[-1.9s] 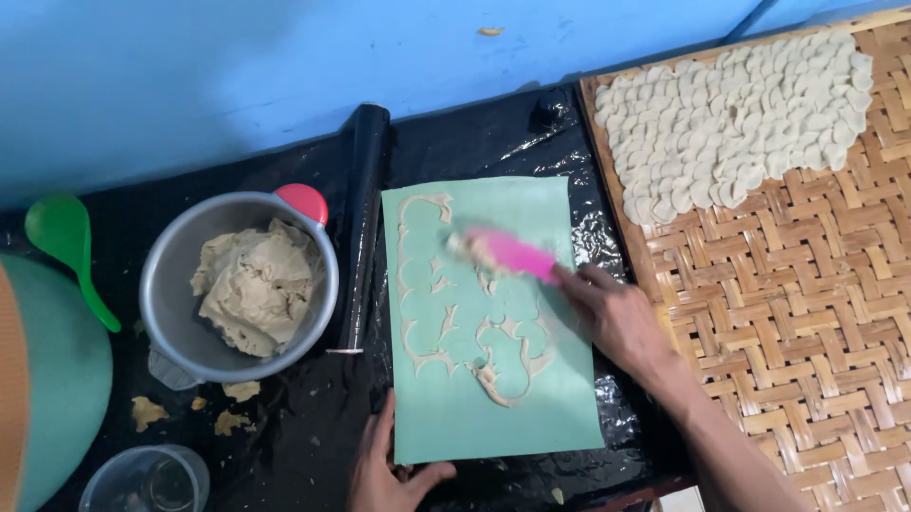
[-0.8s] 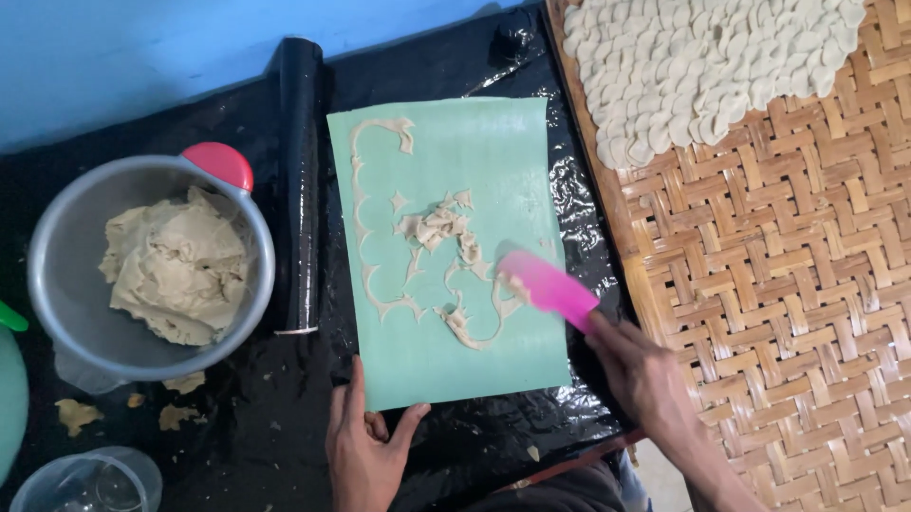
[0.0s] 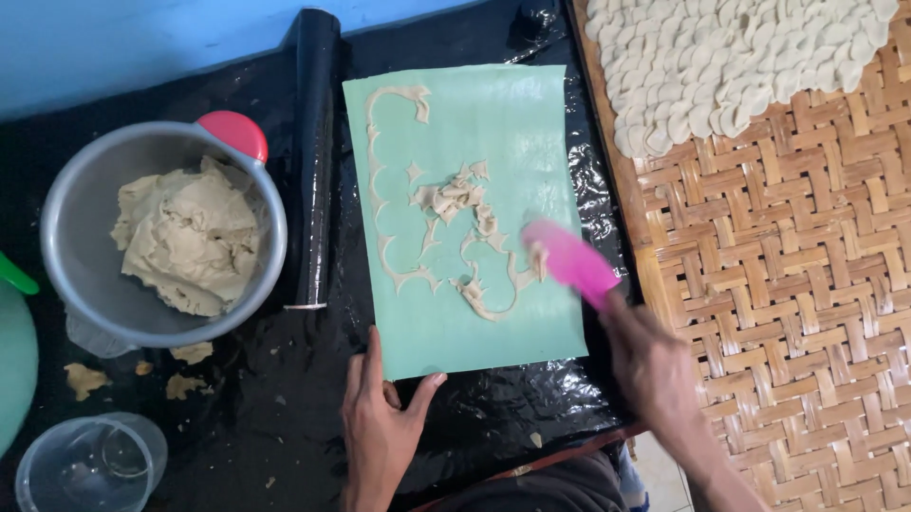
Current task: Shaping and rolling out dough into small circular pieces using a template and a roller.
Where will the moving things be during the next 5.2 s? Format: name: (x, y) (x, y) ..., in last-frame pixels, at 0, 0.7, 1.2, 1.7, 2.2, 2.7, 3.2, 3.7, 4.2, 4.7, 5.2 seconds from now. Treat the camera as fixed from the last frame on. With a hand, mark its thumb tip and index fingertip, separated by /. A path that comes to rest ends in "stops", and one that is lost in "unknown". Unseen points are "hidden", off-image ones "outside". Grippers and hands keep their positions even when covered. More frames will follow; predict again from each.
pink spatula: (599, 287) (569, 222) (556, 256) (563, 176) (466, 126) (565, 198) (504, 228) (539, 226) (552, 260) (606, 264) (571, 288)
green plastic sheet: (470, 219) (470, 219) (470, 219) (465, 223) (464, 222) (455, 208) (465, 214) (487, 216) stops
small portion of dough: (460, 203) (460, 221) (460, 252) (449, 247) (449, 247) (449, 247) (459, 254) (463, 266) (467, 262) (492, 259) (484, 253)
left hand: (440, 379)/(371, 329) (443, 378)/(380, 327) (445, 374)/(378, 327) (421, 363)/(386, 318) (413, 354)/(385, 316) (411, 351)/(381, 313) (411, 354)/(383, 315) (414, 357)/(383, 317) (413, 358)/(382, 318) (412, 361)/(382, 321) (408, 366)/(360, 325)
right hand: (610, 321)/(611, 291) (583, 266)/(577, 233) (592, 285)/(574, 256) (578, 213)/(574, 180) (480, 147)/(467, 121) (586, 226)/(571, 202) (534, 231)/(487, 219) (580, 235)/(520, 223) (588, 284)/(519, 242) (654, 294)/(613, 259) (609, 323)/(587, 281)

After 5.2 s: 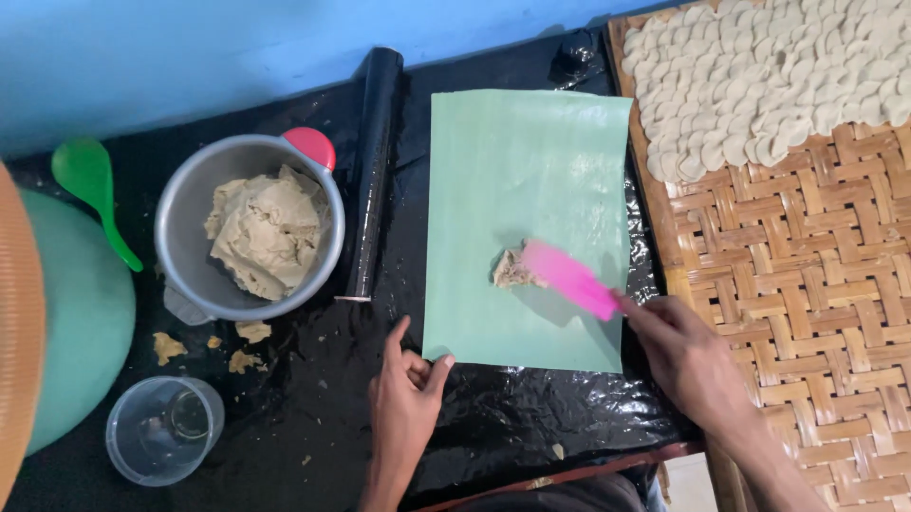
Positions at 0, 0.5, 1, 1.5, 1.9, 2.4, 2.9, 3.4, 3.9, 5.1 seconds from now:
pink spatula: (605, 304) (693, 224) (679, 220) stops
black rolling pin: (370, 174) (376, 176) (446, 182) (489, 263) (487, 258) (500, 297) (501, 306) (498, 293) (492, 267) (496, 265)
small portion of dough: (520, 266) (520, 266) (520, 266) (493, 248) (491, 245) (494, 259) (506, 277) (505, 288) (502, 284) (507, 290)
left hand: (447, 362)/(407, 322) (406, 228)/(373, 185) (439, 277)/(394, 233) (434, 298)/(460, 244) (484, 291)/(449, 232) (467, 354)/(465, 316) (475, 338)/(471, 295) (490, 319)/(458, 267) (480, 223)/(437, 176) (488, 295)/(466, 240)
right hand: (639, 336)/(618, 293) (697, 258)/(726, 219) (591, 332)/(613, 289) (567, 234)/(575, 210) (541, 230)/(550, 181) (563, 328)/(570, 274) (576, 381)/(545, 345) (554, 295)/(552, 250) (537, 199)/(551, 148) (540, 278)/(550, 214)

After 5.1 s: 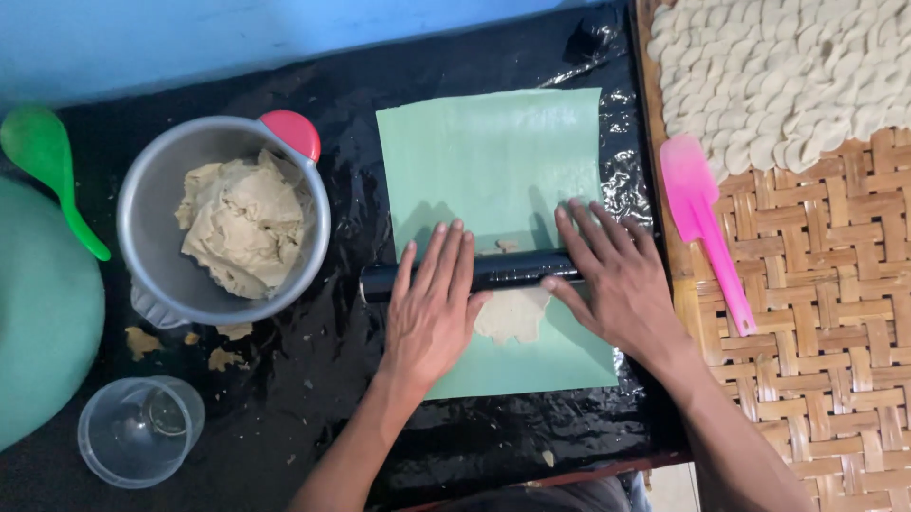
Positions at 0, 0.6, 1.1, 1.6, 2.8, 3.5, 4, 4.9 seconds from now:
black rolling pin: (500, 272) (499, 267) (508, 295) (512, 318) (496, 296) (506, 271) (511, 327) (496, 253)
left hand: (487, 297)/(466, 235) (494, 279)/(459, 214) (475, 321)/(462, 272) (485, 350)/(477, 308) (488, 300)/(445, 241) (482, 228)/(440, 176) (476, 353)/(462, 308) (475, 240)/(437, 188)
right hand: (545, 283)/(562, 213) (551, 240)/(574, 179) (561, 312)/(575, 249) (577, 334)/(578, 275) (555, 260)/(573, 197) (555, 206)/(571, 153) (565, 340)/(590, 284) (541, 222)/(554, 164)

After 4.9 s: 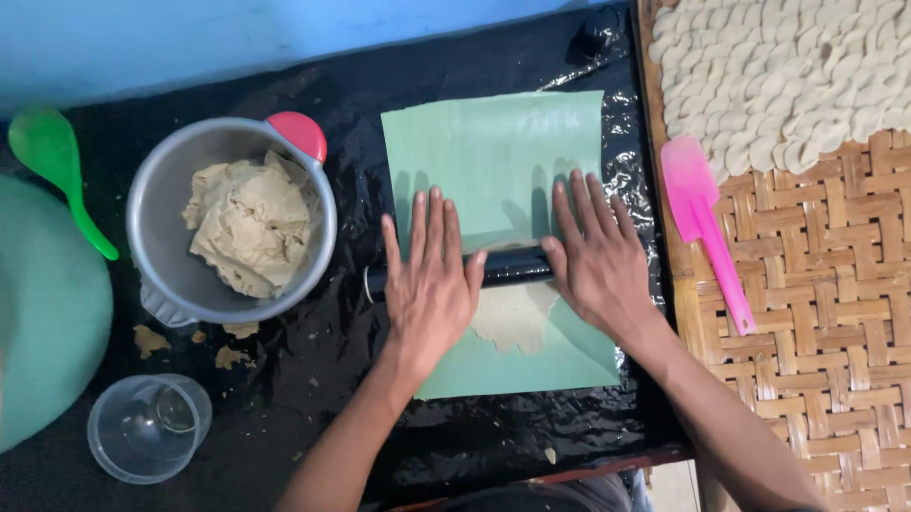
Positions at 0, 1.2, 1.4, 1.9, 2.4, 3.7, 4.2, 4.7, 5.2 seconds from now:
black rolling pin: (503, 267) (495, 275) (501, 294) (500, 235) (498, 199) (500, 246) (503, 254) (512, 284) (516, 325)
small portion of dough: (512, 294) (510, 302) (505, 299) (511, 301) (512, 287) (510, 275) (509, 277) (506, 272) (502, 280)
left hand: (481, 254)/(445, 202) (478, 301)/(464, 258) (482, 325)/(466, 279) (484, 188)/(436, 129) (489, 213)/(471, 169) (488, 258)/(450, 204) (486, 244)/(454, 194) (494, 253)/(448, 194) (483, 315)/(449, 264)
right hand: (548, 239)/(562, 182) (564, 266)/(568, 228) (564, 306)/(570, 259) (546, 172)/(563, 115) (589, 76)/(585, 72) (562, 231)/(573, 177) (552, 234)/(582, 177) (571, 239)/(578, 198) (567, 309)/(592, 255)

